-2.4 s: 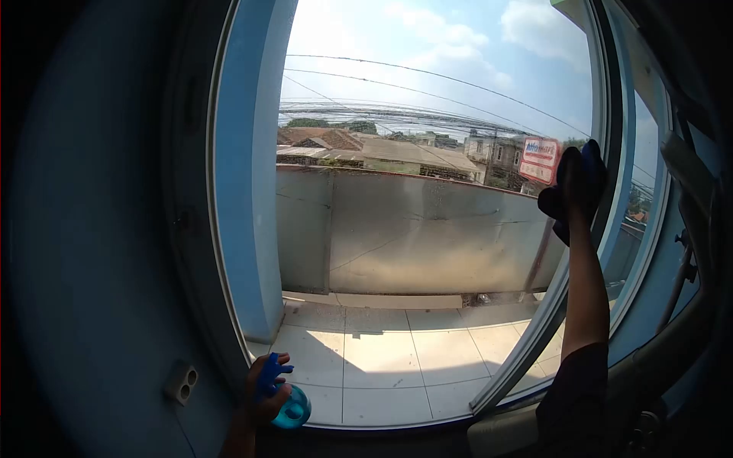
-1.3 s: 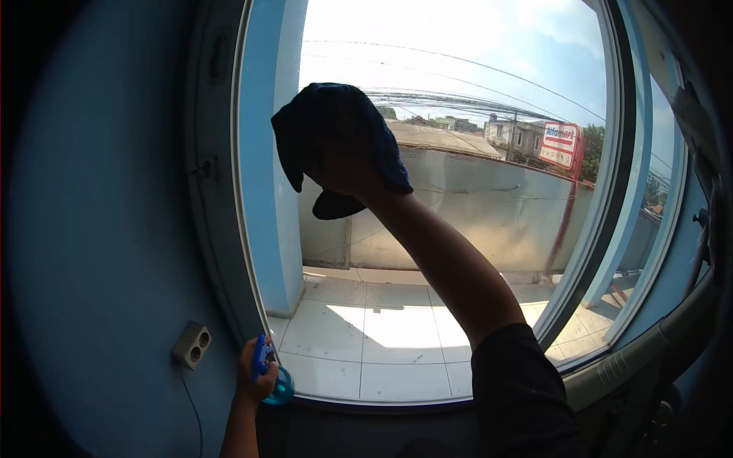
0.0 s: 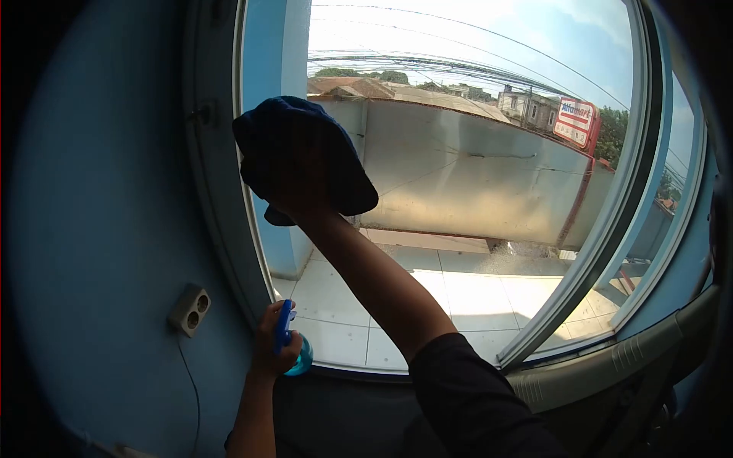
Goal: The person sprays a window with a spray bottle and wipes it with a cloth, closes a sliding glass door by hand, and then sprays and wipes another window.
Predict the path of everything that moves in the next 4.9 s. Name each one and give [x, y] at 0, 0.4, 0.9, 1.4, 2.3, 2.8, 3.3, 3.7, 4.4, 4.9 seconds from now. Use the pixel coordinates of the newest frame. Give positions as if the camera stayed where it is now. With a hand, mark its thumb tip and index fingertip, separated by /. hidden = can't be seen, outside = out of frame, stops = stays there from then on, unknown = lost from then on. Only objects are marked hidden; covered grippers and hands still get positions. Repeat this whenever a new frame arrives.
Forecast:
blue spray bottle: [291, 343] [292, 350] [288, 353] [292, 351] [282, 347] [287, 347] [284, 348] [308, 350] [307, 349] [321, 346]
blue and grey cloth: [301, 157] [436, 222] [561, 291] [386, 269] [516, 312] [420, 336] [325, 337] [483, 346] [314, 354] [386, 368]
left hand: [291, 334]/[291, 305] [290, 341]/[289, 313] [286, 342]/[286, 315] [294, 341]/[293, 315] [275, 326]/[269, 307] [283, 331]/[278, 310] [279, 332]/[274, 308] [306, 336]/[304, 312] [305, 339]/[302, 313] [318, 334]/[318, 310]
right hand: [261, 154]/[256, 136] [412, 228]/[415, 206] [552, 277]/[576, 268] [351, 261]/[362, 253] [508, 305]/[521, 299] [397, 337]/[405, 333] [311, 335]/[301, 334] [475, 338]/[486, 330] [355, 356]/[349, 355] [415, 364]/[405, 362]

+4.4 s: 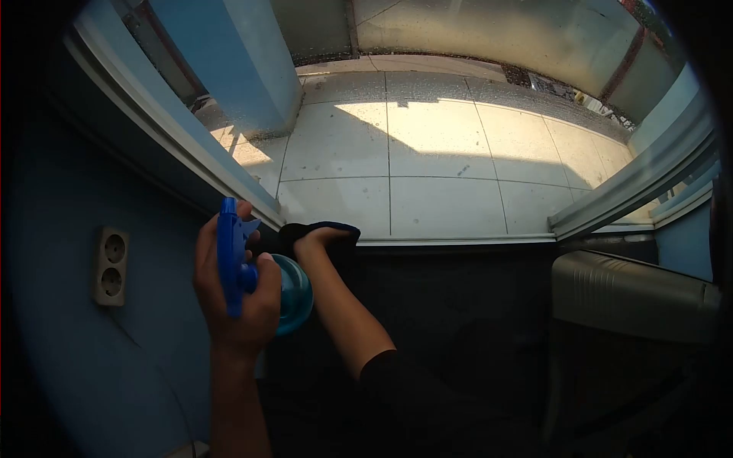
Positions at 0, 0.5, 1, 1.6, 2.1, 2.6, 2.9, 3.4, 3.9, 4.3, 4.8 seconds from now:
blue spray bottle: [268, 282] [299, 258] [339, 270] [325, 339] hidden hidden hidden hidden hidden hidden hidden
blue and grey cloth: [317, 235] [418, 237] [557, 240] [372, 332] hidden hidden hidden hidden hidden hidden hidden
left hand: [260, 261]/[242, 208] [289, 236]/[280, 187] [336, 250]/[329, 195] [349, 355]/[362, 298] unknown
right hand: [374, 229]/[367, 225] [458, 232]/[442, 225] [579, 230]/[572, 223] [369, 328]/[365, 287] unknown

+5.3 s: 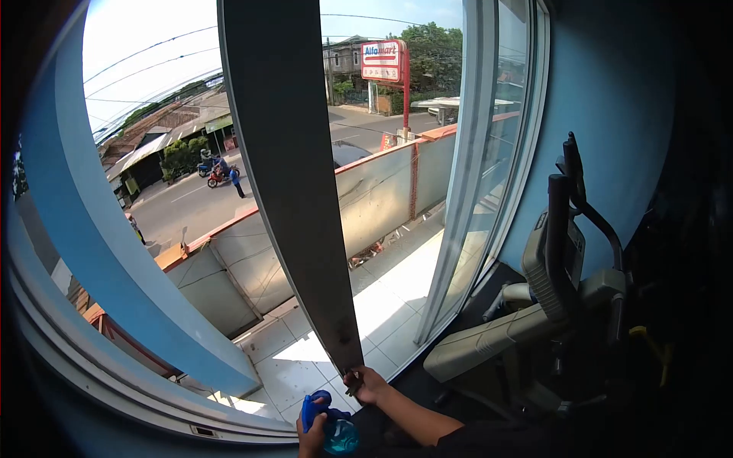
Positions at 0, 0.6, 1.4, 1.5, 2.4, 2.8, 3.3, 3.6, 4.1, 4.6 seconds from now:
blue spray bottle: [332, 429] [379, 364] [393, 334] [396, 333] [408, 318] [409, 307] [408, 310] [421, 336] outside outside
blue and grey cloth: [334, 413] [391, 349] [407, 323] [410, 323] [422, 312] [427, 303] [423, 308] [443, 320] outside outside
sliding glass door: [395, 200] [466, 196] [486, 191] [485, 194] [486, 202] [490, 194] [495, 176] stops
left hand: [325, 417]/[324, 401] [379, 349]/[379, 338] [397, 319]/[397, 310] [400, 318]/[400, 309] [414, 307]/[418, 300] [416, 297]/[423, 291] [418, 301]/[425, 297] [434, 336]/[446, 335] outside outside
right hand: [350, 367]/[352, 370] [424, 308]/[423, 310] [460, 274]/[456, 275] [460, 272]/[456, 274] [448, 274]/[456, 273] [448, 272]/[457, 273] [451, 271]/[468, 272] [454, 336]/[465, 331] outside outside

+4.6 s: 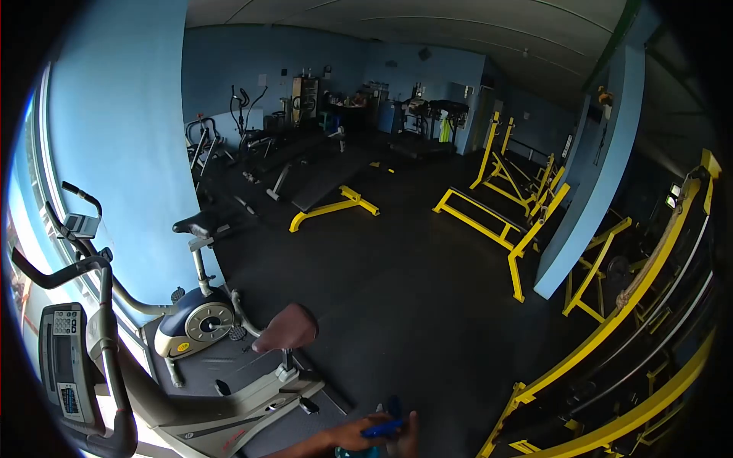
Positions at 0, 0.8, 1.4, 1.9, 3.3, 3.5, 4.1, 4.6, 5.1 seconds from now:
blue spray bottle: [366, 443] [398, 259] [324, 192] [271, 174] [178, 164] [164, 167] [128, 184] [115, 181] [110, 182]
blue and grey cloth: [394, 418] [403, 268] [339, 186] [280, 184] [179, 159] [163, 159] [122, 164] [132, 167] [131, 177]
left hand: [384, 442]/[397, 428] [408, 255]/[411, 253] [326, 187]/[324, 184] [270, 171]/[259, 172] [175, 163]/[166, 165] [161, 166]/[153, 168] [125, 183]/[120, 184] [114, 179]/[110, 180] [108, 182]/[105, 183]
right hand: [407, 415]/[406, 412] [406, 263]/[399, 263] [330, 188]/[328, 188] [276, 177]/[269, 184] [180, 160]/[174, 162] [164, 158]/[159, 160] [124, 158]/[119, 163] [133, 164]/[130, 166] [133, 172]/[130, 177]

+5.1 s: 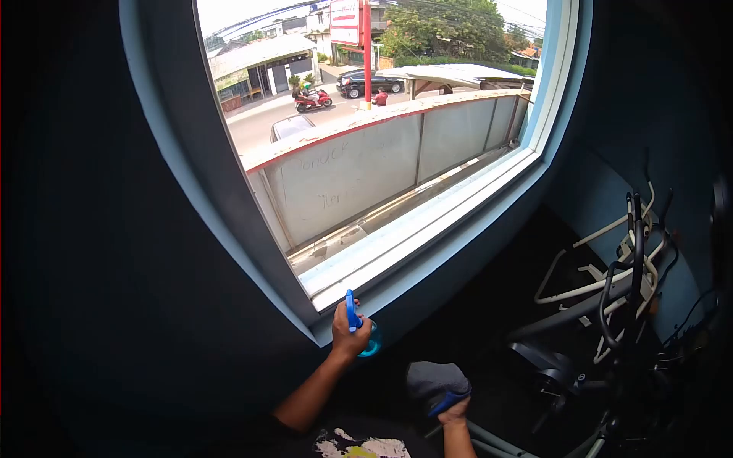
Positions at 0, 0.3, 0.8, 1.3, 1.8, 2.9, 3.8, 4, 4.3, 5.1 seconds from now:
blue spray bottle: [362, 331] [373, 327] [416, 301] [477, 232] [519, 191] [531, 166] [432, 294] [416, 303] [437, 196] [548, 109]
blue and grey cloth: [438, 387] [460, 354] [468, 313] [519, 277] [553, 240] [543, 242] [482, 303] [485, 311] [501, 306] [557, 273]
left hand: [362, 318]/[353, 305] [372, 319]/[364, 304] [413, 291]/[404, 278] [478, 225]/[472, 213] [521, 186]/[516, 177] [534, 159]/[529, 148] [428, 280]/[416, 271] [409, 291]/[394, 279] [434, 180]/[418, 154] [556, 98]/[548, 89]
right hand: [463, 380]/[445, 369] [484, 349]/[469, 336] [493, 303]/[470, 298] [539, 271]/[523, 265] [566, 240]/[557, 234] [554, 238]/[548, 237] [492, 285]/[477, 293] [493, 296]/[477, 306] [514, 297]/[499, 308] [579, 267]/[559, 263]

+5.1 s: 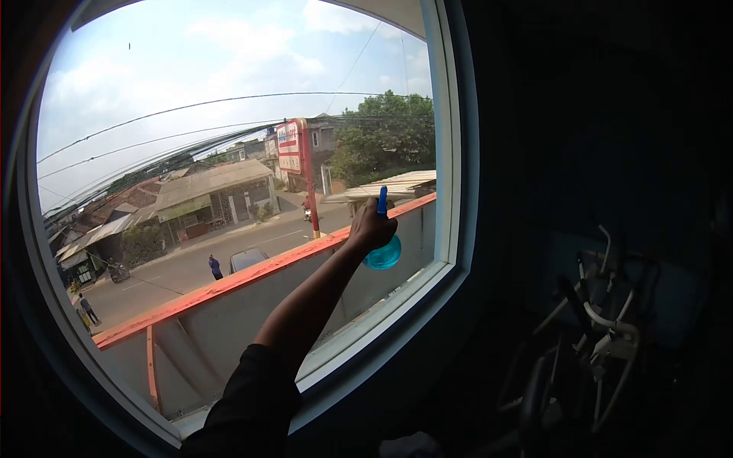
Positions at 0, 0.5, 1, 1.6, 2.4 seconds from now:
blue spray bottle: [383, 238] [385, 264] [196, 444] outside [276, 339]
blue and grey cloth: [410, 447] [448, 421] [249, 312] [55, 245] [373, 102]
left hand: [390, 220]/[381, 210] [391, 248]/[384, 230] [198, 435]/[184, 412] outside/[160, 453] [295, 350]/[273, 325]
right hand: [446, 435]/[421, 430] [458, 397]/[455, 384] [230, 363]/[231, 334] [39, 226]/[38, 214] [361, 85]/[369, 76]

